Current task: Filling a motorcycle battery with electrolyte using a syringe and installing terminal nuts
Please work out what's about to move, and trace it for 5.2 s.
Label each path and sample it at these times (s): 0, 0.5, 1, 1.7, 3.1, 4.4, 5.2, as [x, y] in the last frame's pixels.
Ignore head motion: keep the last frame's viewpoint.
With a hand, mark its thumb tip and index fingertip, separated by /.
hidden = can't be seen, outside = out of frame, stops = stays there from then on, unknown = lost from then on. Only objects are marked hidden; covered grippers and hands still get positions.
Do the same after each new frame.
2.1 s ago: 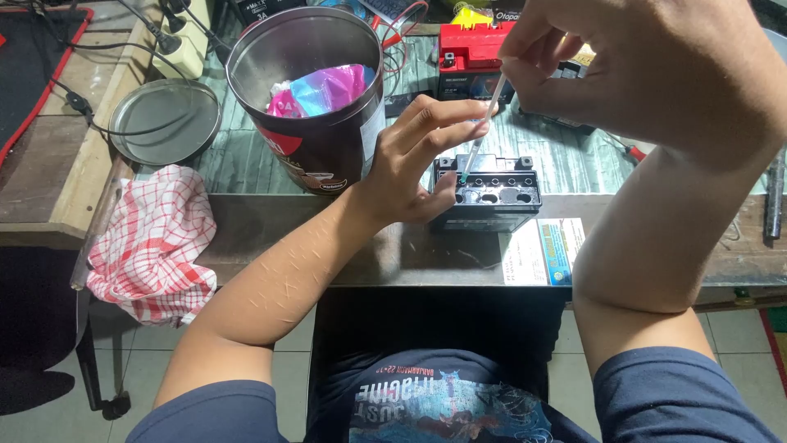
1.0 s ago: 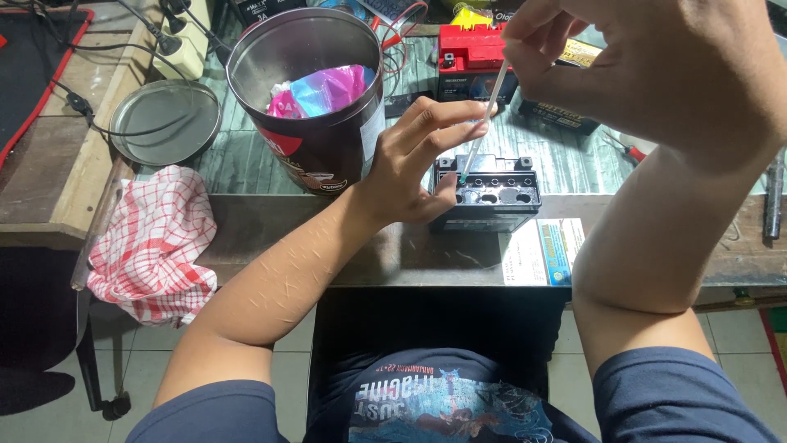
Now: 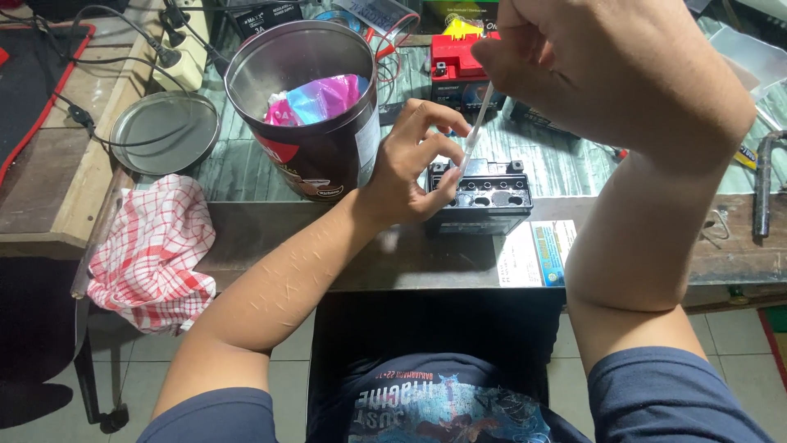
clear plastic syringe with green needle hub: [471, 143] [463, 143] [436, 145] [455, 178] hidden [394, 87] [393, 86]
left hand: [457, 167]/[456, 163] [457, 168]/[453, 157] [456, 163]/[454, 150] [449, 146]/[437, 132] [461, 172]/[460, 161] [460, 172]/[458, 172] [459, 175]/[453, 176]
right hand: [494, 45]/[531, 60] [469, 92]/[519, 58] [538, 41]/[453, 101] [445, 290]/[422, 162] unknown

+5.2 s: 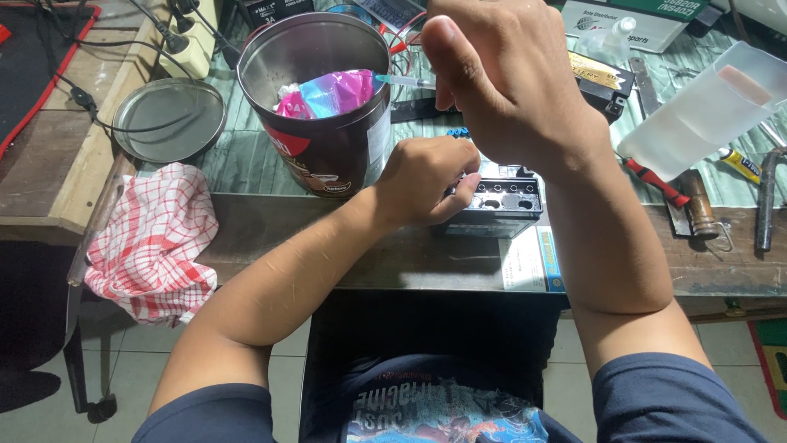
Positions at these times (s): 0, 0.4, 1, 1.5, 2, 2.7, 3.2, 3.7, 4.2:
clear plastic syringe with green needle hub: [418, 82] [420, 82] [424, 90] hidden hidden [570, 116] [517, 128] [500, 152] [493, 158]
left hand: [471, 176]/[465, 178] [470, 177]/[461, 178] [469, 170]/[465, 174] [469, 171]/[462, 177] [459, 163]/[463, 171] [459, 160]/[460, 171] [459, 158]/[459, 169] [461, 154]/[459, 159] [485, 188]/[505, 137]
right hand: [442, 41]/[457, 98] [437, 42]/[455, 87] [444, 29]/[459, 80] unknown

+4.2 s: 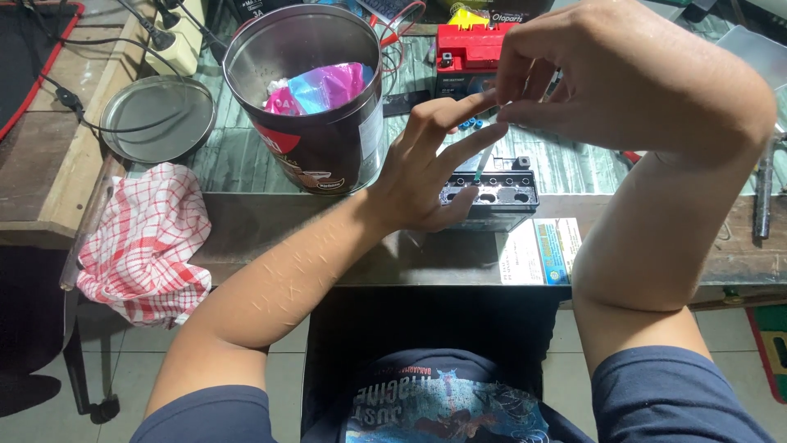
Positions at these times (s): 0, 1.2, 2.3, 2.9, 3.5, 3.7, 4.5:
left hand: [479, 181]/[498, 129] [480, 180]/[493, 131] [471, 172]/[491, 127] stops
right hand: [516, 113]/[516, 104] [477, 119]/[567, 114] [505, 109]/[527, 96] [510, 97]/[528, 93] [502, 93]/[527, 72] [504, 92]/[527, 67] [517, 70]/[527, 53]

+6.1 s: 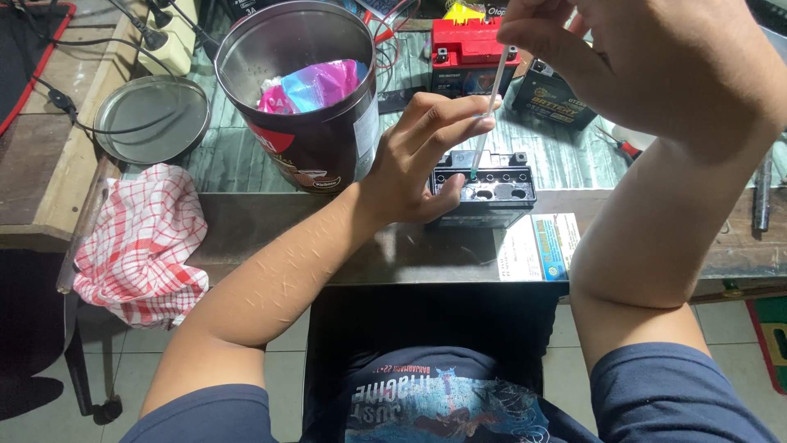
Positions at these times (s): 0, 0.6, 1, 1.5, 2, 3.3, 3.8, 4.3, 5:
left hand: [465, 169]/[485, 121] [464, 174]/[487, 124] [469, 174]/[484, 115] [466, 176]/[483, 128] [466, 177]/[469, 146] [459, 158]/[453, 132] stops
right hand: [514, 33]/[530, 18] [518, 47]/[528, 27] [505, 69]/[531, 41] [523, 28]/[519, 41] outside/[475, 41] [472, 142]/[475, 96] [473, 147]/[471, 107] [471, 147]/[468, 120] [483, 150]/[477, 121]

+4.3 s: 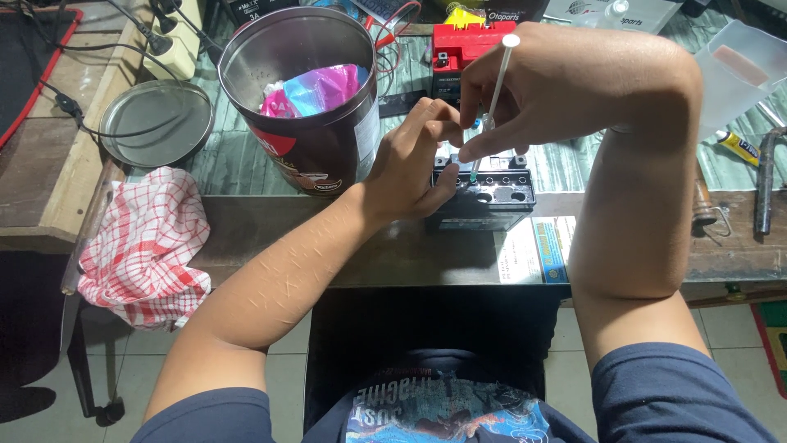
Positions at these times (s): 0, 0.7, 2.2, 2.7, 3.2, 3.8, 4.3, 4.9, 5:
clear plastic syringe with green needle hub: [483, 137] [483, 137] hidden hidden [404, 81] [416, 68] [418, 64] [425, 56] [424, 59]
right hand: [470, 150]/[468, 123] [482, 153]/[477, 124] [730, 20]/[682, 10] [703, 29]/[650, 4] [455, 92]/[438, 90] [462, 44]/[455, 73] [473, 17]/[462, 57] outside/[463, 57] outside/[465, 62]

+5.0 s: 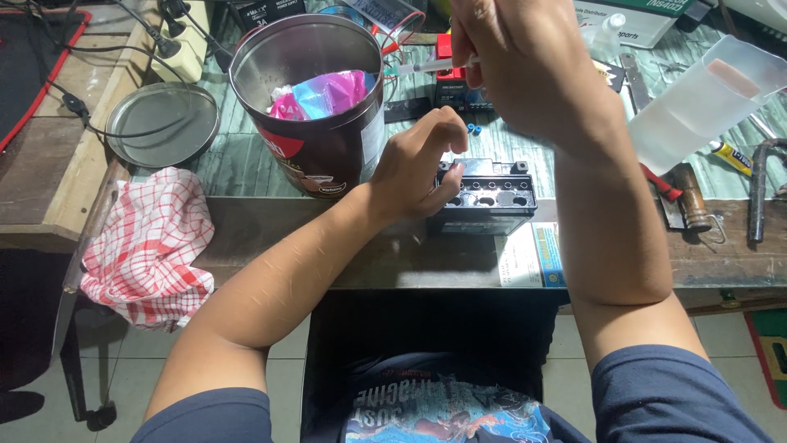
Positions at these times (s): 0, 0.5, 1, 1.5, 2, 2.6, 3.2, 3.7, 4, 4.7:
clear plastic syringe with green needle hub: [433, 65] [432, 67] [553, 87] [473, 139] [468, 150] [467, 150] [468, 150] [463, 152] stops
left hand: [461, 166]/[459, 147] [455, 166]/[459, 150] [418, 140]/[431, 141] [422, 144]/[433, 140] [453, 162]/[442, 129] [469, 177]/[478, 125] [449, 178]/[474, 126] [451, 181]/[471, 135] [450, 178]/[468, 129] [450, 177]/[468, 128]
right hand: outside/[472, 69] outside/[495, 38] [558, 43]/[580, 46] [471, 129]/[501, 107] [492, 135]/[490, 99] [470, 139]/[487, 120] [484, 135]/[499, 111] [479, 125]/[487, 116] [489, 114]/[484, 110] [481, 110]/[480, 96]

